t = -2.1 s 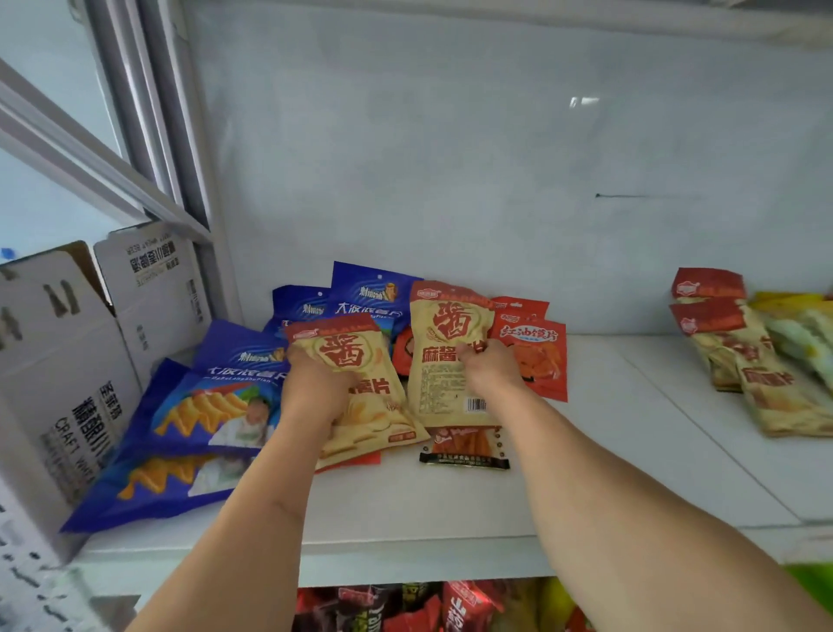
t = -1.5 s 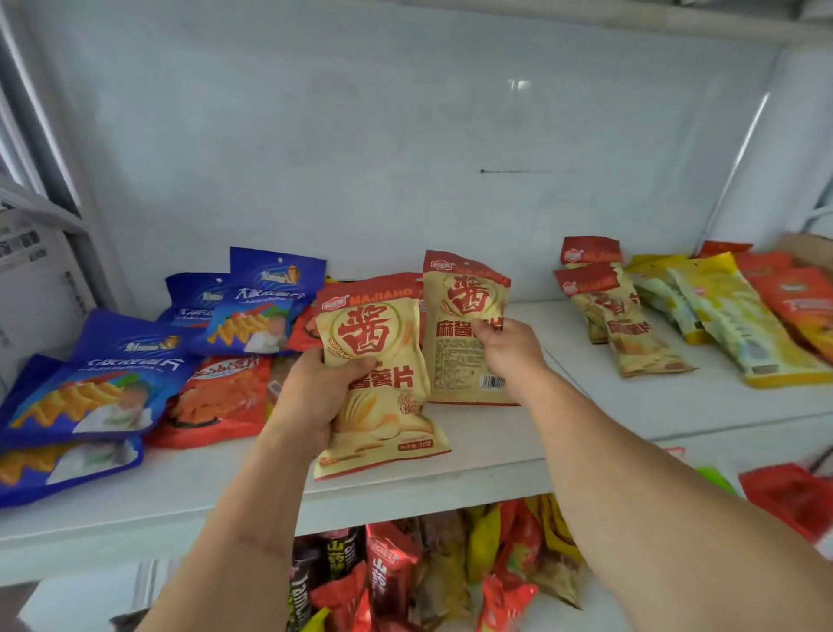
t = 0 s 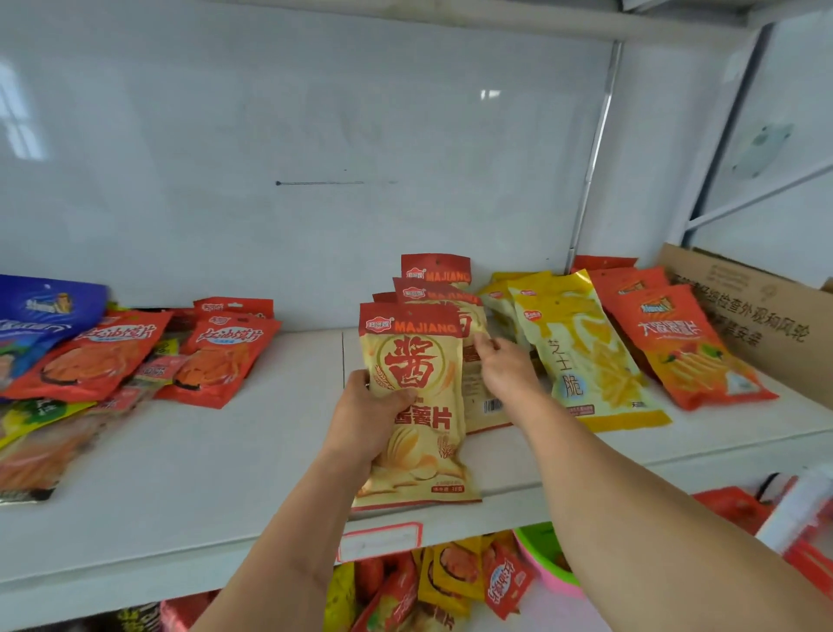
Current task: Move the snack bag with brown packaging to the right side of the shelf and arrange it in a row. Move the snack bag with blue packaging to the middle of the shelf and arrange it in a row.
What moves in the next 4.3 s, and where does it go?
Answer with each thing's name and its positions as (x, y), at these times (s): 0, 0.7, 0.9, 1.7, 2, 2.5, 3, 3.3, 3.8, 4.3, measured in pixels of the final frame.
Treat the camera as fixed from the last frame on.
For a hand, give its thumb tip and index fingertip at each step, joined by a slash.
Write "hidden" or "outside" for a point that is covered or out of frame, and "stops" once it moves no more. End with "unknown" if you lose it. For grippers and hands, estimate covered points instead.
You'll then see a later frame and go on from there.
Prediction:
brown chip bag with red top: (414, 404) (448, 390) (447, 387) (444, 384) (466, 364) stops
brown chip bag with red top: (471, 354) (427, 289) stops
blue chip bag: (39, 326) (39, 326) (39, 326) (39, 326) (39, 326) (39, 326) (39, 326) (10, 340) (8, 336) outside
left hand: (415, 386)/(392, 377) (458, 376)/(428, 366) (458, 371)/(426, 361) (382, 371)/(355, 364) (253, 390)/(243, 379) (27, 416)/(35, 410) outside outside outside outside
right hand: (479, 328)/(477, 341) (472, 332)/(469, 342) (469, 331)/(468, 342) (430, 324)/(447, 300) (305, 355)/(314, 342) (107, 370)/(119, 371) (16, 320)/(57, 339) outside/(68, 343) outside/(55, 324) outside/(57, 332)

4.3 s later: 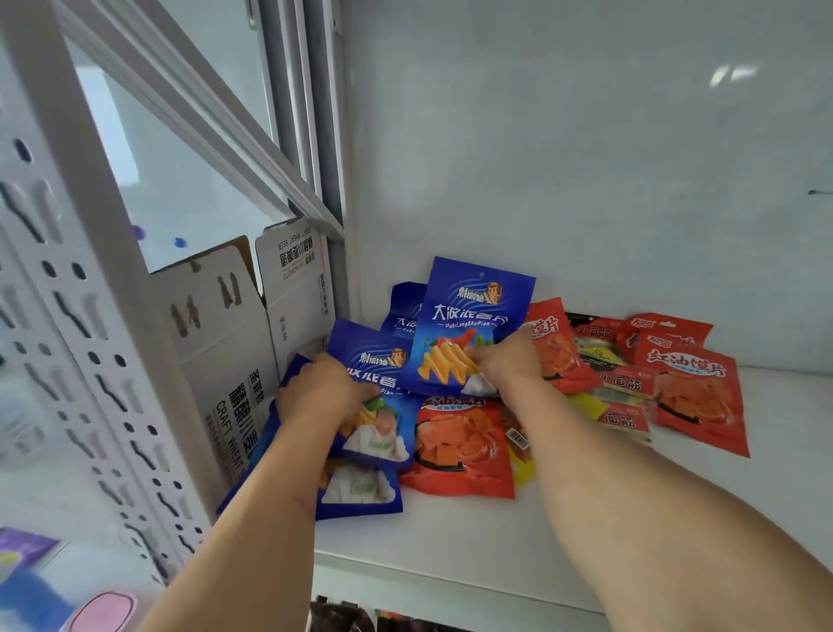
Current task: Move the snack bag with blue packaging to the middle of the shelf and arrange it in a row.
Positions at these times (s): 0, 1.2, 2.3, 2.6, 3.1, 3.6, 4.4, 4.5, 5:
blue chip bag: (466, 328) (654, 349) (807, 364) (787, 355) (794, 319) (794, 319) (778, 329) (777, 328) (767, 328)
blue chip bag: (364, 394) (521, 431) (694, 436) (731, 434) (808, 437) (789, 433) (802, 442) (802, 440) (816, 428)
left hand: (382, 388)/(335, 376) (539, 418)/(523, 409) (720, 411)/(697, 408) (771, 404)/(739, 400) (823, 404)/(782, 397) (818, 394)/(747, 386) (828, 393)/(753, 381) (815, 395)/(743, 384) (678, 389)/(653, 388)
right hand: (466, 344)/(524, 329) (677, 352)/(678, 353) (825, 363)/outside (805, 358)/(811, 356) outside/(830, 362) (810, 353)/(820, 364) (819, 356)/outside (821, 360)/outside (712, 356)/(701, 357)

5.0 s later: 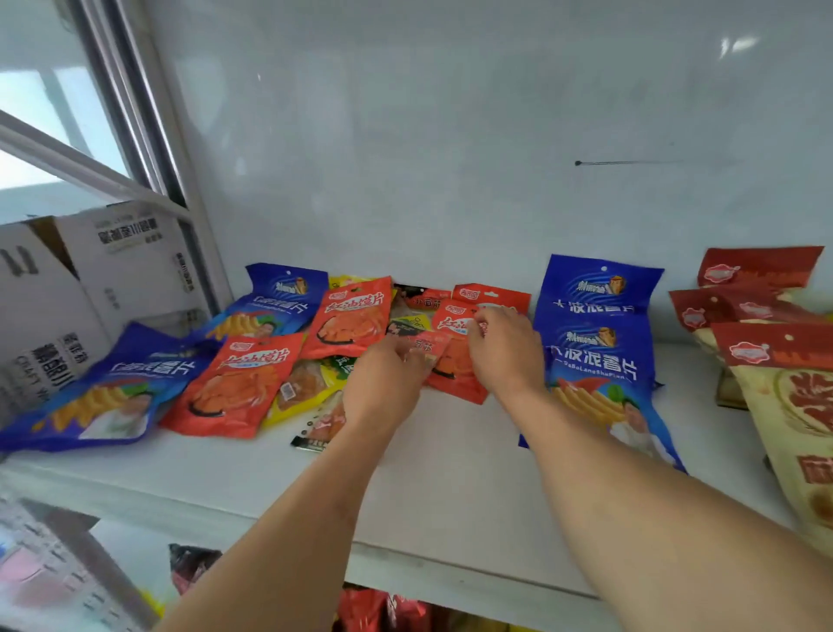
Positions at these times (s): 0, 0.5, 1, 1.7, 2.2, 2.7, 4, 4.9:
blue chip bag: (264, 310) (264, 310) (266, 309) (270, 309) (258, 288) (269, 231) (632, 395) (628, 348)
blue chip bag: (104, 397) (104, 397) (153, 410) (182, 399) (186, 404) (138, 334) (459, 474) (619, 495)
left hand: (416, 345)/(410, 346) (231, 322)/(232, 327) (188, 368)/(138, 345) (182, 367)/(131, 350) (175, 362)/(147, 359) (112, 292)/(63, 262) (466, 403)/(416, 360) (597, 424)/(508, 373)
right hand: (472, 318)/(477, 321) (279, 305)/(294, 302) (244, 305)/(290, 320) (259, 329)/(274, 326) (251, 309)/(255, 309) (256, 252)/(260, 258) (645, 400)/(656, 426) (667, 371)/(645, 398)

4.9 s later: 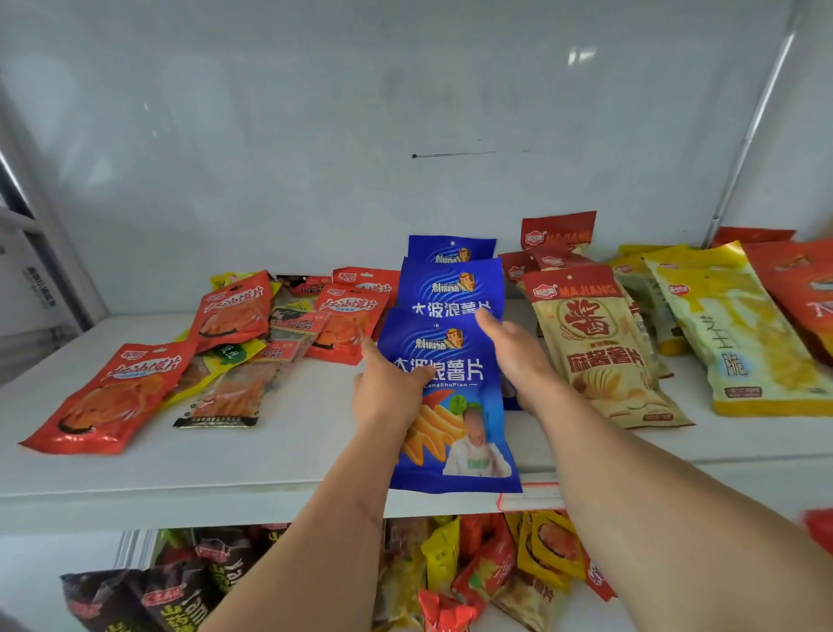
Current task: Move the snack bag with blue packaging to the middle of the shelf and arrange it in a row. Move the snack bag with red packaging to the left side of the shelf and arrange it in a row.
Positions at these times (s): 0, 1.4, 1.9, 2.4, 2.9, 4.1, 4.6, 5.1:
blue chip bag: (445, 404) (446, 373) (434, 361) stops
pair of red snack bags: (349, 319) (349, 319) (349, 319) (328, 317) (280, 317) (307, 311) (328, 321) (322, 321)
left hand: (432, 358)/(366, 332) (406, 322)/(378, 318) (318, 329)/(317, 315) (295, 335)/(293, 318) (261, 329)/(257, 318) (296, 308)/(289, 298) (299, 312)/(285, 319) (289, 315)/(280, 307)
right hand: (476, 309)/(471, 334) (453, 308)/(500, 280) (325, 277)/(353, 263) (327, 305)/(368, 305) (285, 305)/(322, 303) (330, 289)/(336, 293) (358, 295)/(361, 299) (343, 288)/(364, 279)

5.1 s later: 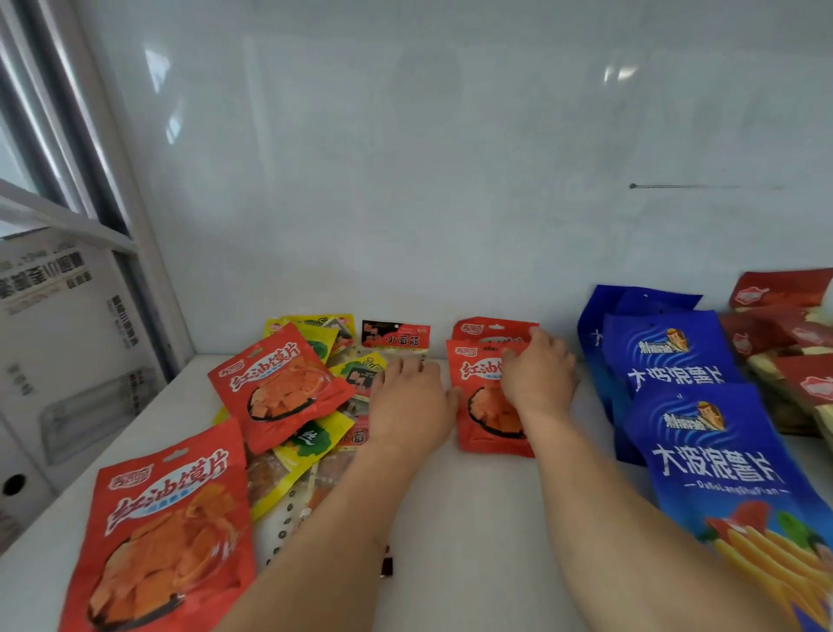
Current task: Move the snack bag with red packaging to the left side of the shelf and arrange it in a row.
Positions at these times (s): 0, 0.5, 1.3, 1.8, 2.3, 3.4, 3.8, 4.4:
pair of red snack bags: (492, 391) (492, 340) stops
red snack bag: (279, 386) (248, 376) (236, 389) (336, 410) (517, 425) (521, 397) (518, 389) (514, 390)
red snack bag: (167, 541) (167, 541) (159, 567) (184, 577) (412, 565) (539, 520) (534, 499) (530, 500)
left hand: (459, 384)/(432, 367) (293, 414)/(283, 384) (175, 524)/(75, 527) (193, 533)/(134, 468) (420, 517)/(346, 430) (538, 476)/(477, 420) (523, 462)/(482, 419) (505, 449)/(466, 421)
right hand: (511, 346)/(532, 334) (296, 358)/(322, 360) (266, 376)/(286, 369) (347, 390)/(373, 385) (528, 397)/(528, 408) (561, 372)/(535, 405) (527, 404)/(549, 398) (533, 390)/(571, 374)

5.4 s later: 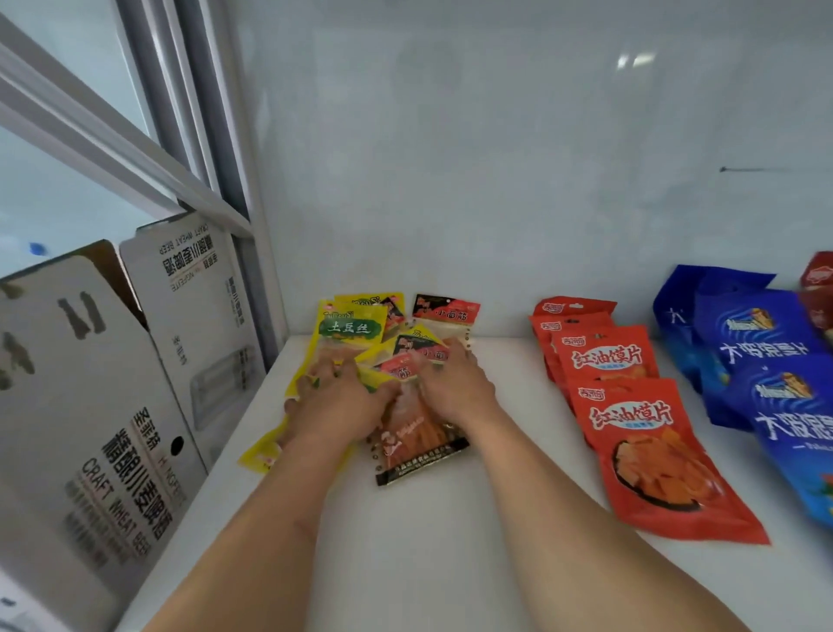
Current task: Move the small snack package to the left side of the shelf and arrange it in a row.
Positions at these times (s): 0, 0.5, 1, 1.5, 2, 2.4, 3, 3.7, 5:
small clear snack packet with red top: (442, 321) (442, 321) (405, 319) (435, 325) (443, 333) (462, 304) (471, 329) (463, 362) (473, 321)
small clear snack packet with red top: (429, 357) (429, 357) (429, 357) (405, 373) (404, 377) (421, 380) (407, 366) (396, 366) (464, 386)
left hand: (397, 376)/(348, 354) (363, 364)/(324, 340) (399, 374)/(371, 360) (395, 360)/(356, 348) (419, 369)/(351, 354) (410, 350)/(375, 327) (389, 365)/(397, 351) (389, 370)/(394, 345) (464, 367)/(436, 353)
right hand: (409, 347)/(441, 340) (441, 330)/(468, 336) (434, 307)/(447, 324) (436, 329)/(419, 343) (435, 348)/(431, 346) (453, 316)/(446, 319) (476, 309)/(472, 332) (453, 356)/(482, 343) (496, 343)/(511, 336)

